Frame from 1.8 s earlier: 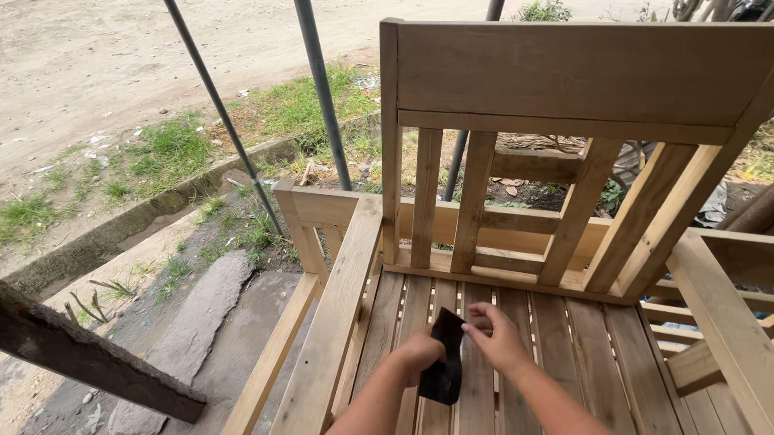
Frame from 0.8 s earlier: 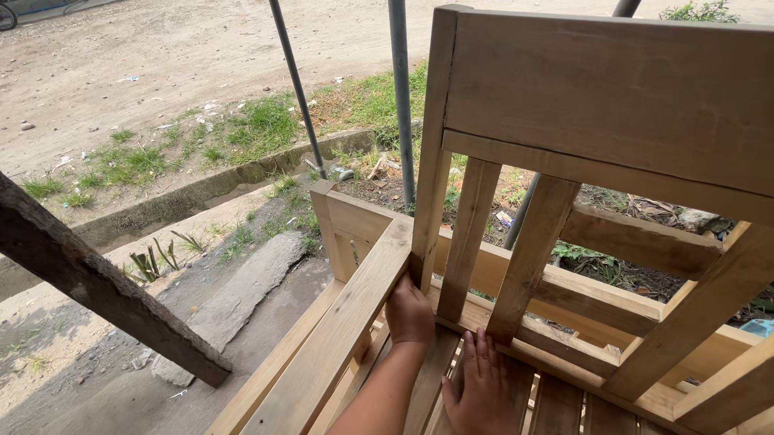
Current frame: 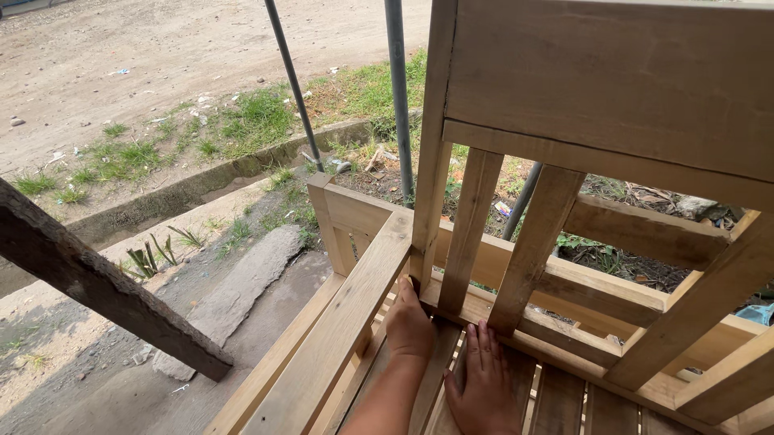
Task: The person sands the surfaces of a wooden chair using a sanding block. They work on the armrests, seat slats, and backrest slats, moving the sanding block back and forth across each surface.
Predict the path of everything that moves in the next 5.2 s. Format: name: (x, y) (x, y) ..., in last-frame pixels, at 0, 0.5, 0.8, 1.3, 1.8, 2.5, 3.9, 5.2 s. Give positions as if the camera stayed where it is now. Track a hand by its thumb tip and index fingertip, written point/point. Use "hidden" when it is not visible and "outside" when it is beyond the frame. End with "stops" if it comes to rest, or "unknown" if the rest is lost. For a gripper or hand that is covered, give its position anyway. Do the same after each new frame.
folded black and tan sandpaper: (411, 284) (414, 259) (413, 259) (415, 275) hidden hidden hidden hidden
left hand: (418, 293)/(401, 266) (416, 293)/(404, 265) (417, 292)/(408, 268) (419, 297)/(405, 268) (433, 312)/(407, 282) (427, 290)/(417, 273) (396, 281)/(401, 281) (400, 321)/(400, 289)

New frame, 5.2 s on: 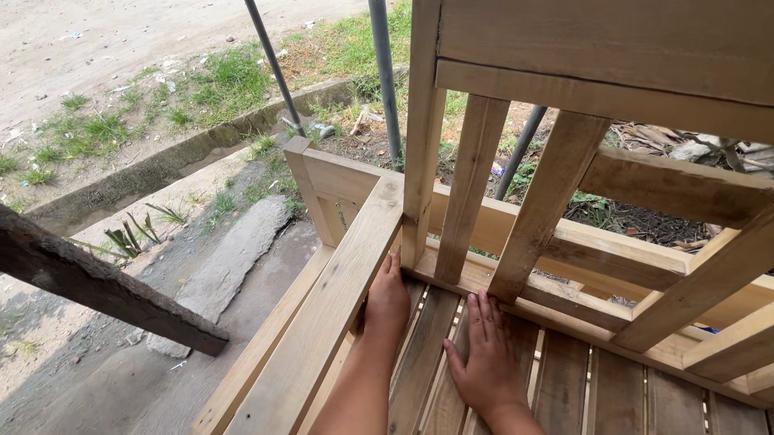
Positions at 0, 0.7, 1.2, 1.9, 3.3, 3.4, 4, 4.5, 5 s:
folded black and tan sandpaper: hidden hidden hidden (401, 260) (412, 283) (414, 281) (413, 274) (417, 266) (410, 294)
left hand: (395, 288)/(393, 256) (395, 288)/(392, 256) (396, 291)/(394, 258) (413, 273)/(402, 259) (427, 294)/(425, 264) (427, 296)/(426, 269) (426, 297)/(428, 269) (421, 296)/(430, 264) (418, 308)/(420, 292)

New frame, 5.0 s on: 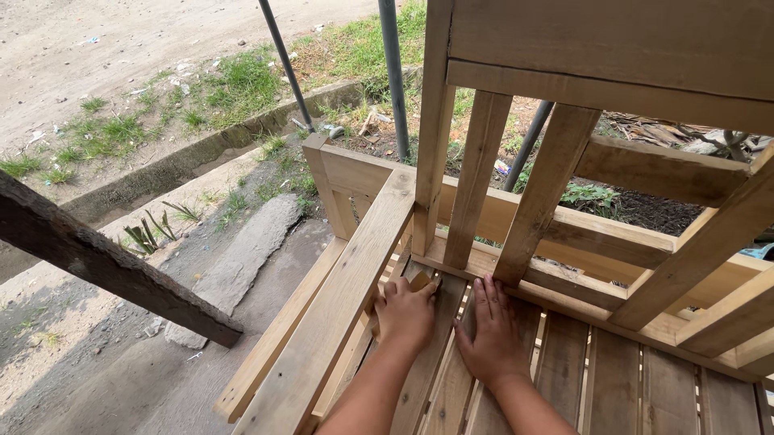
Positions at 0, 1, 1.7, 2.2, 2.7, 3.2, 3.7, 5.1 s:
folded black and tan sandpaper: (420, 283) (436, 225) (479, 145) (456, 194) (453, 221) (466, 228) (480, 156) (477, 155)
left hand: (428, 296)/(430, 281) (440, 243)/(438, 217) (482, 158)/(469, 120) (460, 200)/(468, 213) (447, 232)/(452, 206) (488, 225)/(441, 199) (506, 159)/(454, 136) (500, 166)/(452, 139)
right hand: (456, 319)/(480, 278) (504, 314)/(523, 291) (517, 301)/(543, 272) (509, 318)/(546, 268) (505, 318)/(544, 270) (500, 315)/(545, 268) (501, 317)/(543, 272) (503, 321)/(542, 270)

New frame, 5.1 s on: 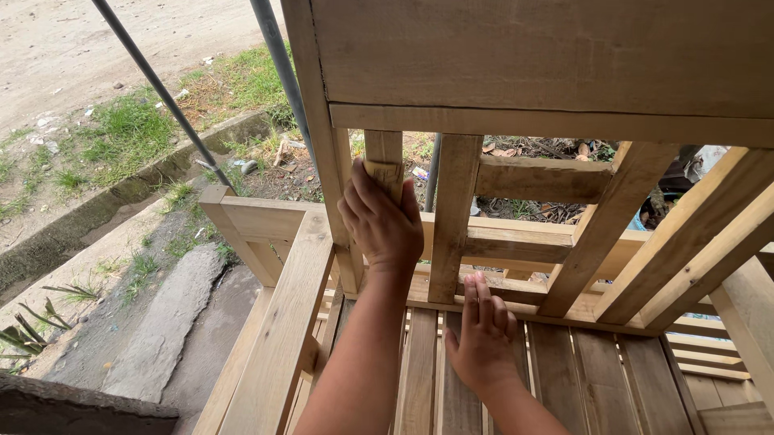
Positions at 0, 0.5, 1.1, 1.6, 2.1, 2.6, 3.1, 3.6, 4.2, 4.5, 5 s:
folded black and tan sandpaper: (385, 180) (384, 169) (382, 289) (369, 291) (418, 293) (383, 322) (449, 326) (505, 342) (413, 333) (414, 190) (419, 161)
left hand: (408, 186)/(356, 169) (409, 179)/(352, 163) (396, 315)/(365, 271) (386, 302)/(374, 271) (420, 313)/(409, 280) (390, 337)/(382, 309) (447, 350)/(455, 329) (528, 355)/(528, 321) (424, 335)/(430, 307) (418, 211)/(413, 174) (433, 179)/(419, 153)
right hand: (447, 332)/(470, 275) (449, 334)/(470, 276) (447, 345)/(469, 285) (442, 362)/(454, 317) (439, 363)/(457, 317) (439, 362)/(456, 317) (514, 395)/(535, 352) outside/(613, 402) (566, 411)/(599, 374) (503, 320)/(521, 268) (478, 280)/(491, 219)

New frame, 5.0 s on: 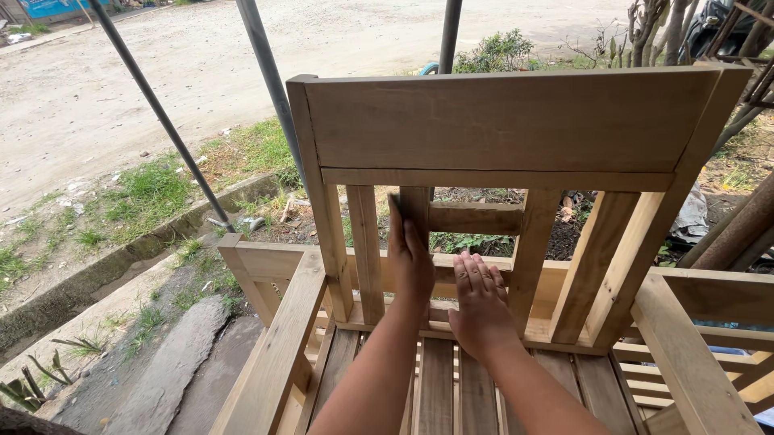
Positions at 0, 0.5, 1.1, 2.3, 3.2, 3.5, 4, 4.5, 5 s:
folded black and tan sandpaper: (395, 210) (394, 243) (395, 223) (509, 203) (442, 213) (440, 211) (438, 218) (534, 304) (483, 217)
left hand: (406, 224)/(396, 204) (403, 251)/(414, 244) (397, 234)/(415, 230) (366, 215)/(312, 192) (395, 230)/(329, 189) (394, 239)/(333, 195) (395, 239)/(335, 196) stops
right hand: (451, 310)/(458, 256) (467, 305)/(459, 258) (455, 297)/(466, 259) (470, 229)/(491, 205) (438, 225)/(449, 194) (440, 223)/(453, 194) (445, 231)/(449, 196) (530, 305)/(541, 270) (435, 208)/(456, 187)

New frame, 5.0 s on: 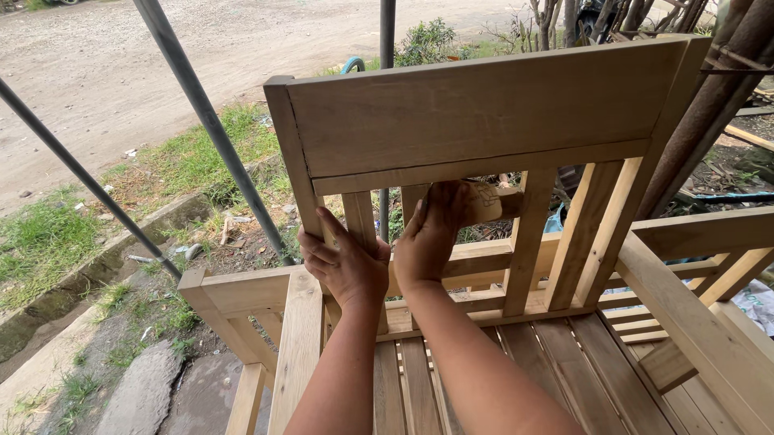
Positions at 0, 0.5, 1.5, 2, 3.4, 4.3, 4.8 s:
folded black and tan sandpaper: (472, 203) (406, 271) (413, 198) (430, 194) (410, 194) (382, 240) (416, 212)
left hand: (375, 242)/(316, 210) (374, 274)/(333, 218) (432, 218)/(458, 177) (419, 222)/(441, 194) (404, 226)/(425, 204) (402, 242)/(428, 222) (432, 232)/(453, 207)
right hand: (424, 201)/(440, 178) (396, 303)/(394, 289) (472, 318)/(479, 274) (438, 301)/(451, 247) (441, 303)/(450, 248) (441, 307)/(449, 246) (480, 313)/(511, 260)

